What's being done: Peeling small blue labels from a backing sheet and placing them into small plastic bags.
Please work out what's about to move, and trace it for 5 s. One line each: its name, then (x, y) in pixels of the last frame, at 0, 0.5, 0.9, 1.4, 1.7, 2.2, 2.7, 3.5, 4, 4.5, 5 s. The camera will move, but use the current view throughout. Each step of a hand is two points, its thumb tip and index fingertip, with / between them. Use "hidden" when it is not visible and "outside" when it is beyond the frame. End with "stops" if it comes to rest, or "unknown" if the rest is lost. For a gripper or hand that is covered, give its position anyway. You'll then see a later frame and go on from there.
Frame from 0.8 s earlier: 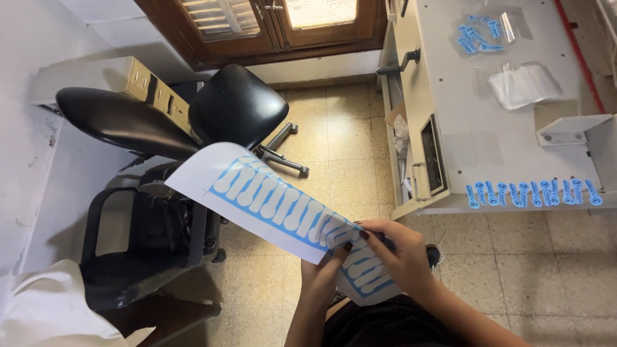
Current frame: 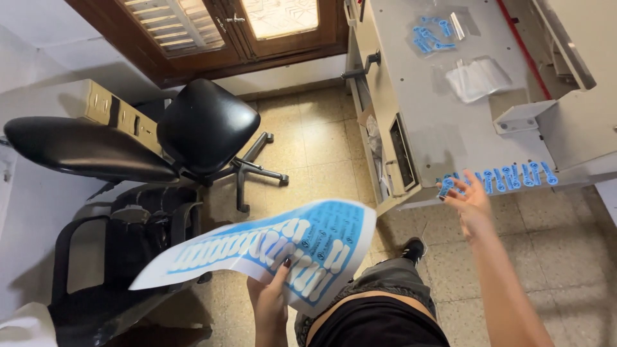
blue and white label backing sheet: (275, 253) (286, 250) (279, 248) (284, 252) (284, 255) (300, 254) (303, 249) (304, 248) (298, 244) (263, 228) (279, 195)
small blue label: (444, 189) (442, 183) (441, 184) (438, 189) (433, 192) (433, 192) (433, 191) (432, 180) stops
left hand: (287, 260)/(272, 245) (290, 261)/(275, 246) (292, 258)/(279, 243) (292, 263)/(272, 246) (296, 265)/(277, 249) (308, 262)/(288, 250) (311, 258)/(291, 247) (308, 259)/(290, 243) (302, 256)/(298, 241) (313, 247)/(313, 231) (323, 226)/(320, 219)
right hand: (445, 198)/(465, 173) (445, 188)/(454, 174) (439, 188)/(438, 177) (445, 182)/(446, 159) (438, 184)/(431, 166) (435, 182)/(430, 170) (433, 182)/(429, 175) (436, 172)/(439, 159) (363, 218)/(359, 205) (323, 241)/(324, 227) (340, 217)/(338, 212)

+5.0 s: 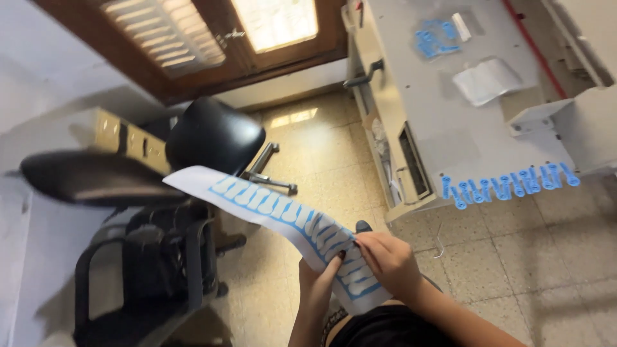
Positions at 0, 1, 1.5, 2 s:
blue and white label backing sheet: (294, 224) (437, 52) (419, 22) (336, 14)
small blue label: hidden (529, 124) (424, 98) (347, 78)
left hand: (341, 253)/(337, 244) (423, 73)/(421, 67) (419, 69)/(415, 55) (353, 47)/(351, 36)
right hand: (359, 245)/(356, 239) (562, 104)/(519, 101) (448, 86)/(442, 56) (361, 63)/(369, 40)

